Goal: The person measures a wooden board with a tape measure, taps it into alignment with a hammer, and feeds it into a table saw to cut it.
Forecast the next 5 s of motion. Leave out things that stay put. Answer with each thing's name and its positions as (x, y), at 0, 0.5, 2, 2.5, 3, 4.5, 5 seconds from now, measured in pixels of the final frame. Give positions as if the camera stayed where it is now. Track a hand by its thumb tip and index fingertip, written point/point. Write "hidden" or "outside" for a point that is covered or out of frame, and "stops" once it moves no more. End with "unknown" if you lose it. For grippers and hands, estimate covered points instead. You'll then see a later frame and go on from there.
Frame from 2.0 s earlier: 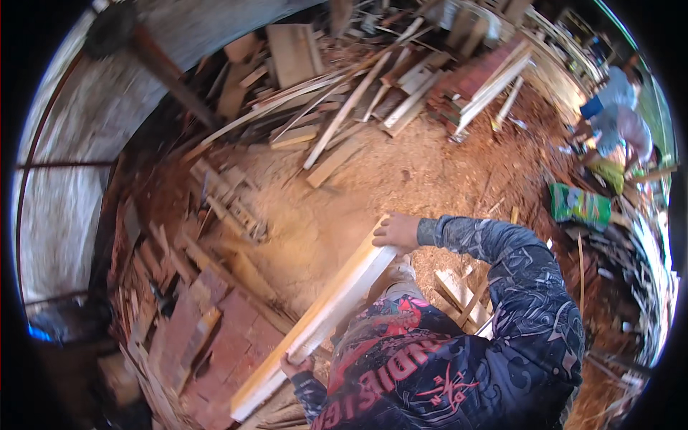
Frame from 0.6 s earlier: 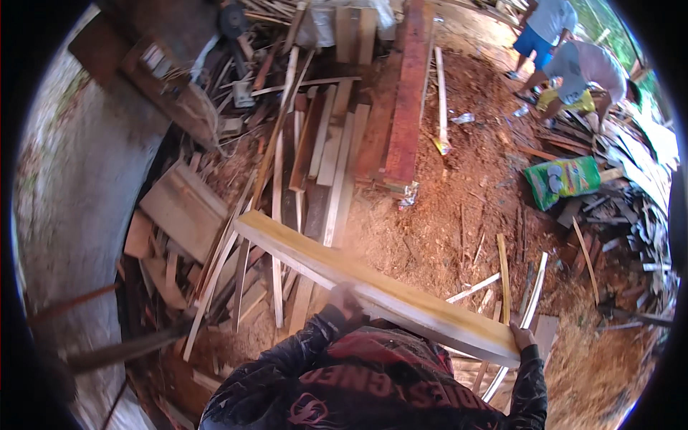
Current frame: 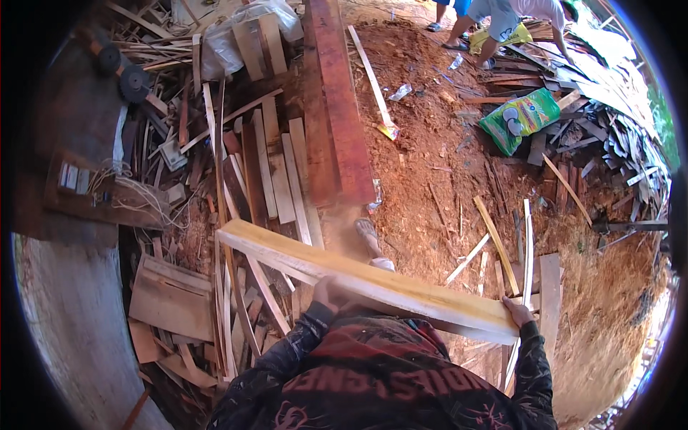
thick yellow wooden board with a pale side: (365, 285) (351, 237) (221, 272) (218, 276) stops
yellow-brown wooden board: (254, 172) (254, 172) (254, 172) (264, 191) (287, 217) outside outside
left hand: (335, 275)/(343, 276) (320, 222)/(326, 224) (241, 352)/(244, 359) (307, 357)/(304, 357) (301, 297)/(309, 295) outside outside
right hand: (504, 298)/(507, 309) (478, 248)/(491, 262) (323, 301)/(323, 300) (254, 230)/(275, 218) (312, 253)/(310, 253) outside outside

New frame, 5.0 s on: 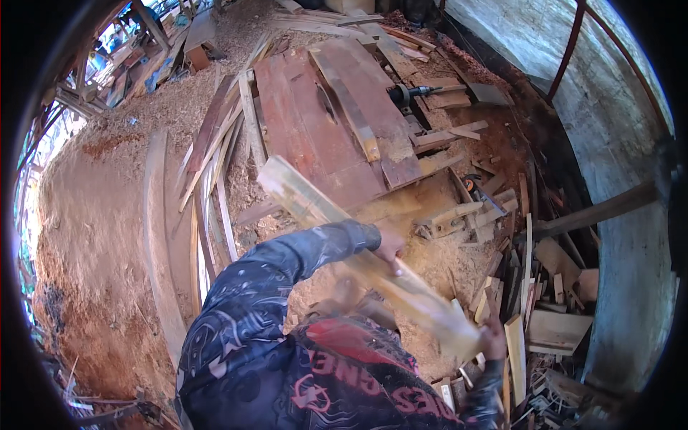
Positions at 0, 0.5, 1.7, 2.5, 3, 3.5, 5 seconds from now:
yellow-brown wooden board: (371, 263) (388, 227) (383, 201) (361, 172) (357, 160) (359, 135) (330, 112)
left hand: (399, 276)/(394, 260) (389, 199)/(370, 187) (368, 179)/(356, 184) (367, 165)/(349, 157) (372, 160)/(357, 146) (369, 138)/(354, 126) (376, 188)/(369, 170)
right hand: (483, 331)/(484, 322) (432, 308)/(426, 311) (416, 285)/(407, 286) (409, 260)/(400, 263) (405, 245)/(395, 246) (399, 233)/(395, 231) (381, 189)/(371, 162)

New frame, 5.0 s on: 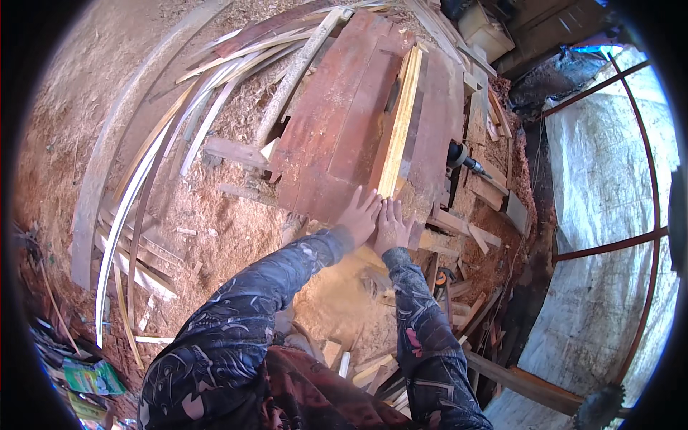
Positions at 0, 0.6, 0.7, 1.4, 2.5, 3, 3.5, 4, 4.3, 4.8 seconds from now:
yellow-brown wooden board: (400, 120) (414, 95) (412, 94) (422, 83) (422, 42) (424, 36) (468, 45) (386, 270) (483, 340) (354, 271)
left hand: (371, 229)/(379, 207) (383, 184)/(396, 166) (382, 182)/(394, 164) (249, 237)/(244, 223) (305, 160)/(295, 133) (313, 157)/(300, 131) (315, 144)/(307, 134) (365, 213)/(378, 211) (440, 347)/(440, 312) (345, 290)/(364, 289)
right hand: (374, 233)/(388, 200) (391, 193)/(402, 163) (391, 189)/(400, 161) (399, 149)/(411, 121) (417, 82)/(425, 62) (423, 50)/(430, 51) (490, 55)/(492, 60) (395, 427)/(418, 405) outside (334, 381)/(329, 373)

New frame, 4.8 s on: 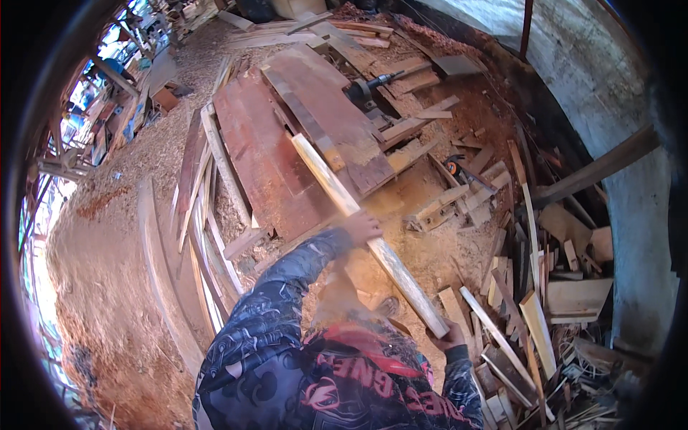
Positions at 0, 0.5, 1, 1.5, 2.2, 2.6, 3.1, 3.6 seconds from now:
yellow-brown wooden board: (368, 231) (358, 219) (351, 206) (336, 189) (319, 146) (299, 146) (299, 133) (292, 113)
left hand: (372, 248)/(380, 234) (354, 206)/(346, 209) (347, 191)/(340, 196) (341, 196)/(320, 186) (301, 259)/(287, 251) (294, 311)/(287, 308) (303, 324)/(295, 321) (298, 314)/(292, 313)
right hand: (443, 318)/(434, 315) (428, 306)/(417, 305) (417, 293)/(405, 291) (398, 268)/(388, 265) (375, 214)/(362, 218) (355, 218)/(348, 193) (342, 192)/(328, 174) (323, 158)/(317, 146)

